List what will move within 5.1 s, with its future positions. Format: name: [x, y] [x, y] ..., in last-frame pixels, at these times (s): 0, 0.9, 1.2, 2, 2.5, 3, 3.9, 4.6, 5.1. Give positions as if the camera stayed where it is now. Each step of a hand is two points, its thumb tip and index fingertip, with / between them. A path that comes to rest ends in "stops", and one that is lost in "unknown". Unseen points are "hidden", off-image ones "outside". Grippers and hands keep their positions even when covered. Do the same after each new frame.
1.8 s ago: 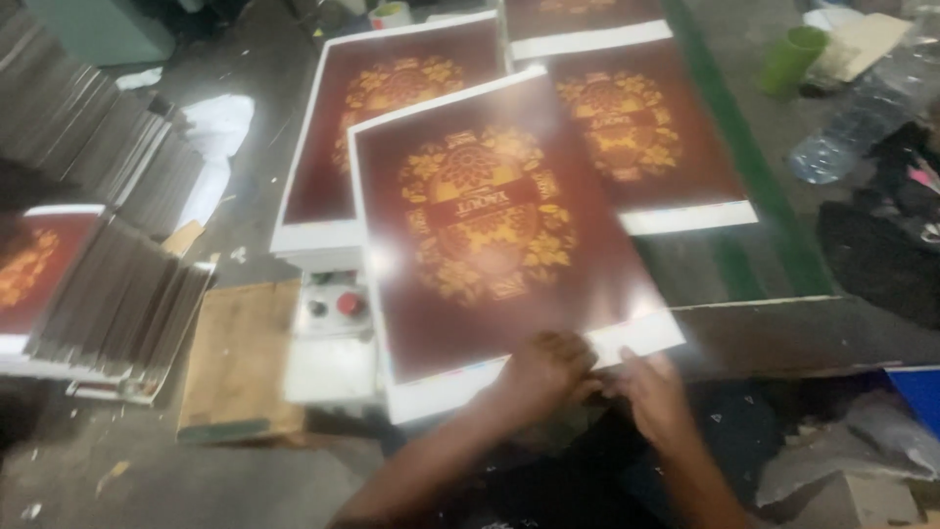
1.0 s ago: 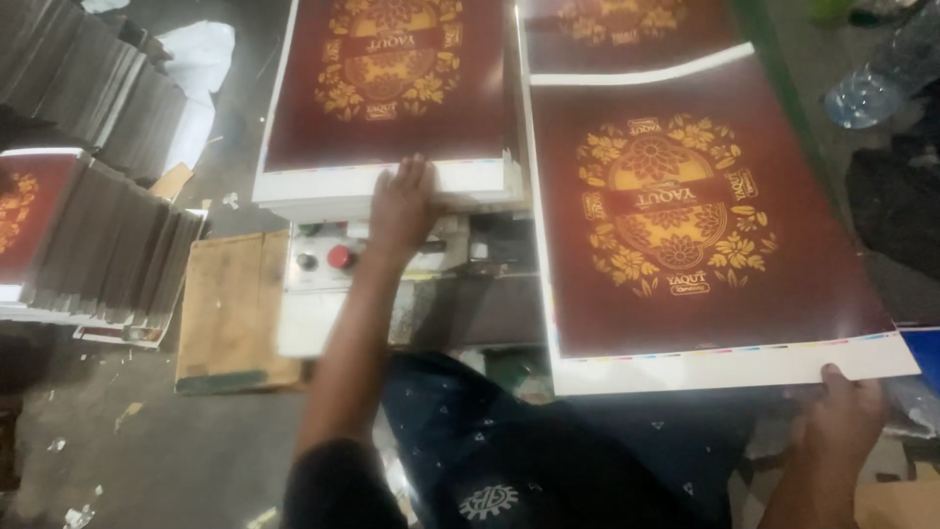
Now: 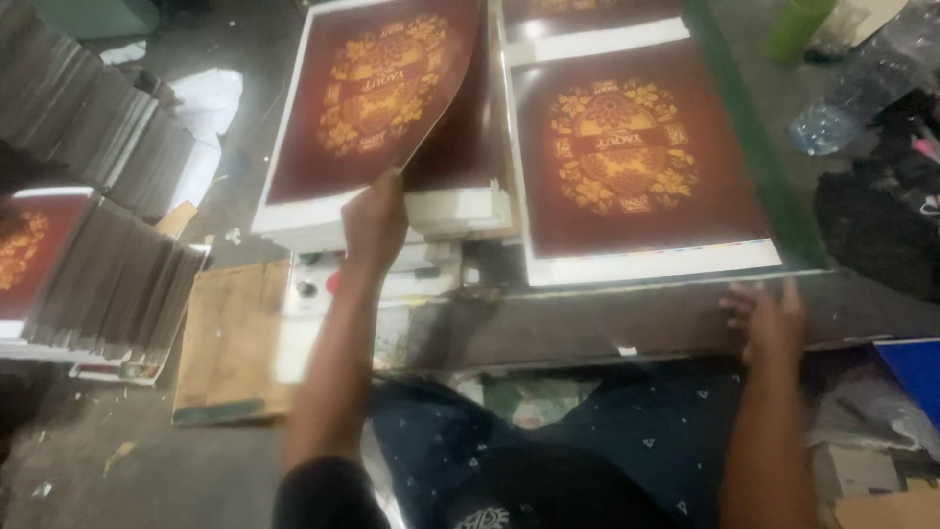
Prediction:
red and gold printed sheet: [382, 85] [580, 188] [670, 200] [661, 172] [700, 72] [700, 72] [700, 72] [700, 72] hidden
red and gold printed sheet: [467, 147] [467, 147] [467, 147] [394, 84] [470, 150] [557, 187] [692, 207] [696, 45] [696, 45]
red and gold printed sheet: hidden hidden hidden [457, 25] [457, 25] [457, 25] [438, 57] [605, 77] [556, 166]
left hand: [396, 182]/[400, 181] [494, 291]/[480, 290] [463, 241]/[425, 188] [411, 187]/[416, 187] [530, 318]/[529, 314] [502, 269]/[498, 261] [385, 162]/[394, 162] [465, 277]/[464, 266] [597, 370]/[587, 341]
right hand: [758, 282]/[770, 273] [690, 333]/[682, 337] [784, 355]/[792, 339] [751, 287]/[757, 283] [622, 324]/[621, 303] [705, 317]/[696, 315] [820, 363]/[820, 351] [748, 298]/[778, 287] [618, 334]/[607, 329]

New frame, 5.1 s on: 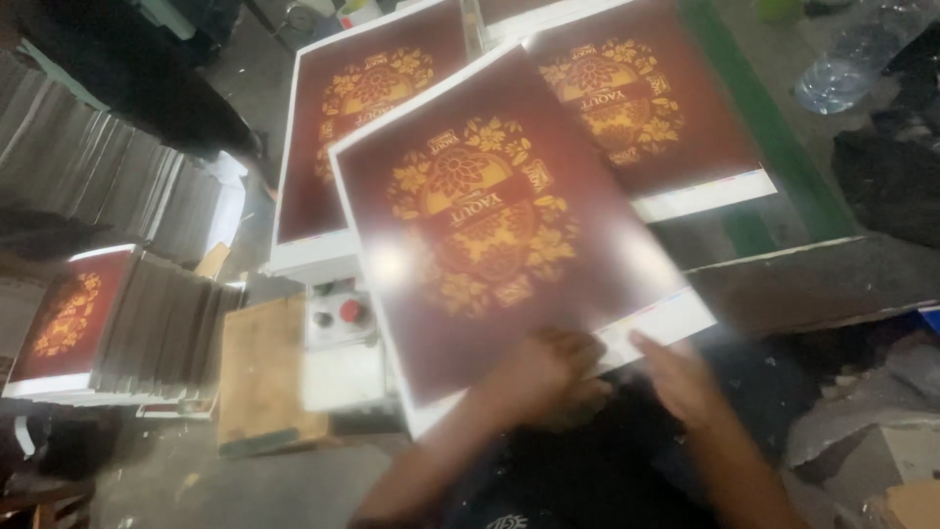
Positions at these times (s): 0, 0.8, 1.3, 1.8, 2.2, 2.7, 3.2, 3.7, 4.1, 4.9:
red and gold printed sheet: [479, 213] [674, 240] [661, 214] [619, 151] [548, 40] [548, 40] [548, 40] [548, 40] [548, 40] hidden
red and gold printed sheet: [374, 100] [380, 123] [390, 153] [368, 169] [343, 236] [539, 217] [626, 209] [617, 204] [600, 175] [525, 86]
red and gold printed sheet: hidden hidden [337, 94] [337, 94] [337, 94] [337, 94] [337, 94] [354, 120] [355, 124] [370, 177]
left hand: [601, 383]/[589, 355] [431, 236]/[422, 219] [428, 260]/[428, 262] [443, 282]/[445, 278] [576, 349]/[564, 343] [480, 247]/[477, 237] [444, 232]/[421, 209] [410, 216]/[411, 219] [431, 236]/[414, 237] [515, 303]/[511, 300]
right hand: [633, 338]/[622, 333] [874, 377]/[881, 355] [831, 343]/[838, 328] [759, 281]/[767, 262] [635, 335]/[616, 323] unknown

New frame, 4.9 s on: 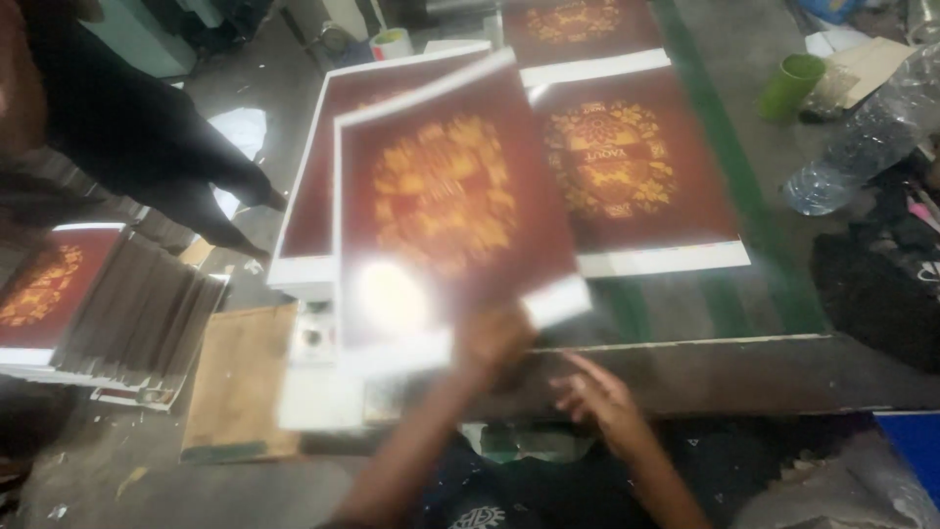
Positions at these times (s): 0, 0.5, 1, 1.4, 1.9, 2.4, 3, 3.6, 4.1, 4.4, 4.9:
red and gold printed sheet: [441, 194] [495, 228] [615, 235] [636, 253] [611, 197] [588, 99] [588, 99] [588, 99] [588, 99] hidden hidden
red and gold printed sheet: [389, 85] [389, 85] [389, 85] [393, 138] [399, 178] [461, 203] [523, 231] [636, 253] [606, 206] [585, 118] [585, 118]
red and gold printed sheet: hidden hidden hidden hidden [400, 88] [400, 88] [400, 88] [400, 88] [394, 145] [401, 153] [465, 238]
left hand: [524, 331]/[522, 328] [478, 308]/[469, 317] [442, 287]/[411, 245] [424, 253]/[418, 251] [431, 288]/[427, 286] [515, 330]/[506, 329] [506, 313]/[495, 311] [452, 276]/[430, 236] [432, 252]/[433, 253] [431, 258]/[428, 267] [587, 390]/[575, 372]
right hand: [580, 379]/[572, 353] [627, 357]/[620, 356] [770, 389]/[771, 373] [772, 406]/[781, 392] [723, 301]/[724, 297] [614, 352]/[621, 331] [675, 363]/[667, 357] [795, 413]/[804, 391] [726, 334]/[727, 329] [710, 342]/[731, 333] [610, 369]/[596, 368]

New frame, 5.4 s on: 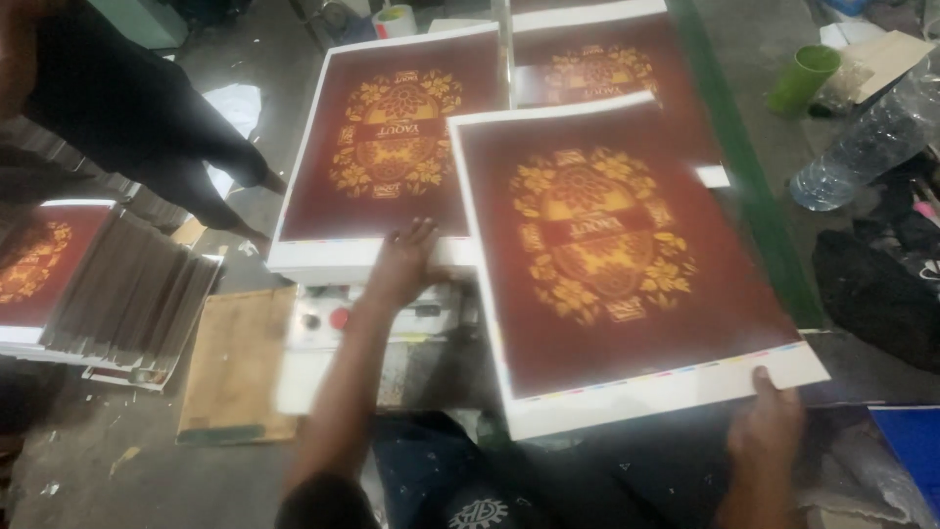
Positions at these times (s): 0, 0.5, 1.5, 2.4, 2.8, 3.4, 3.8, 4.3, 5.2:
red and gold printed sheet: [598, 235] [651, 263] [597, 71] [597, 71] [597, 71] [597, 71] hidden hidden hidden
red and gold printed sheet: [397, 132] [403, 132] [460, 199] [594, 238] [662, 261] [631, 219] [600, 71] stops
red and gold printed sheet: hidden hidden [393, 134] [393, 134] [393, 134] [406, 162] [428, 187] [484, 226] [667, 250]
left hand: [453, 271]/[438, 232] [424, 243]/[423, 241] [528, 337]/[516, 343] [457, 263]/[444, 225] [446, 267]/[442, 230] [433, 255]/[437, 268] [469, 308]/[467, 306] [612, 386]/[595, 373] [438, 269]/[427, 241]
right hand: [756, 370]/[757, 356] [801, 404]/[814, 381] [641, 358]/[637, 341] [755, 373]/[755, 360] [806, 406]/[807, 394] [736, 347]/[741, 339] [697, 334]/[708, 324] [573, 403]/[570, 391] [760, 412]/[765, 401]

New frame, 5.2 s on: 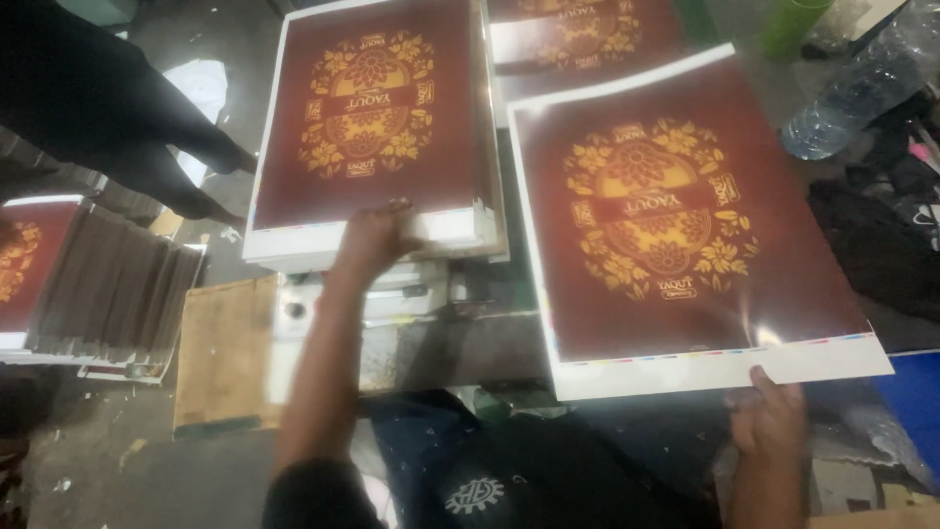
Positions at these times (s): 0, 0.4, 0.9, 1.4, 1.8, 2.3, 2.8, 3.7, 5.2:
red and gold printed sheet: [656, 209] [633, 203] [603, 146] [594, 88] [594, 88] [594, 88] [594, 88] hidden hidden
red and gold printed sheet: [367, 106] [369, 109] [374, 151] [444, 203] [493, 200] [647, 198] [620, 209] [588, 108] [588, 108]
red and gold printed sheet: hidden [336, 47] [336, 47] [336, 47] [336, 47] [336, 47] [338, 109] [410, 215] [608, 194]
red and gold printed sheet: hidden hidden hidden hidden hidden hidden [447, 177] [447, 177] [354, 100]
left hand: [423, 243]/[410, 214] [400, 218]/[400, 226] [435, 265]/[435, 262] [562, 336]/[539, 329] [576, 333]/[568, 315] [435, 247]/[421, 208] [391, 198]/[396, 207] [557, 341]/[542, 338] [393, 202]/[397, 211]
right hand: [753, 364]/[758, 353] [719, 344]/[722, 334] [683, 253]/[687, 253] [579, 356]/[578, 336] [603, 343]/[599, 331] [737, 355]/[746, 338] [710, 343]/[715, 340] [573, 350]/[577, 323] [691, 323]/[691, 317]

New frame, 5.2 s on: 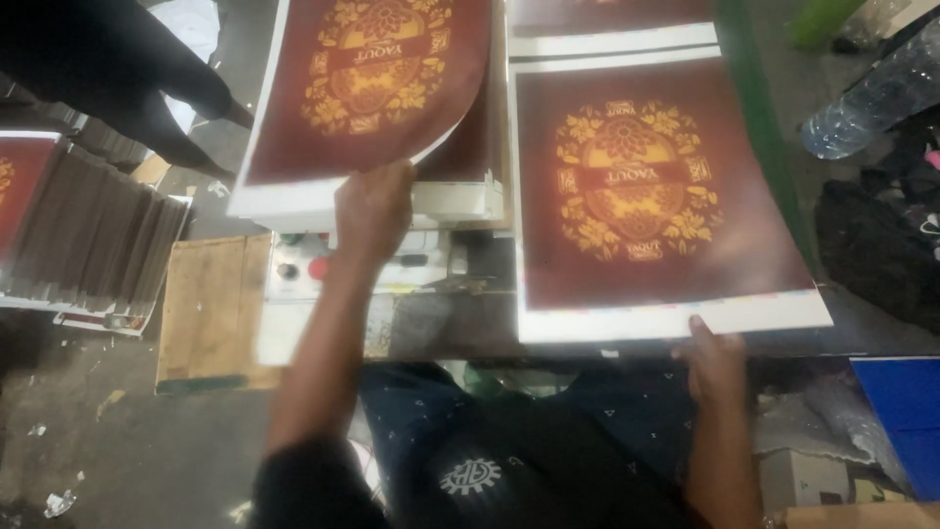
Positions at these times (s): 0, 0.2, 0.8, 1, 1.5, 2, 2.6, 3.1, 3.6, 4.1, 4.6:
red and gold printed sheet: [634, 179] [629, 153] [621, 76] [621, 76] [621, 76] [621, 76] hidden hidden hidden hidden hidden
red and gold printed sheet: [376, 56] [395, 91] [459, 163] [483, 166] [613, 171] [660, 199] [631, 149] [626, 82] stops
red and gold printed sheet: [467, 154] [467, 154] [467, 154] [467, 154] [467, 154] [373, 56] [390, 100] [433, 144] [498, 165] [640, 170] [648, 195]
left hand: [405, 172]/[408, 181] [430, 198]/[429, 214] [599, 325]/[572, 318] [612, 341]/[594, 323] [443, 211]/[424, 174] [395, 171]/[400, 177] [443, 220]/[441, 229] [542, 286]/[523, 288] [549, 280]/[552, 252] [433, 216]/[424, 172] [390, 157]/[397, 159]
right hand: [696, 316]/[695, 311] [687, 280]/[687, 273] [559, 347]/[558, 317] [586, 330]/[583, 313] [710, 336]/[714, 321] [736, 354]/[740, 342] [690, 283]/[693, 277] [580, 331]/[580, 305] [600, 327]/[593, 321] [715, 345]/[721, 329] [713, 352]/[719, 343]

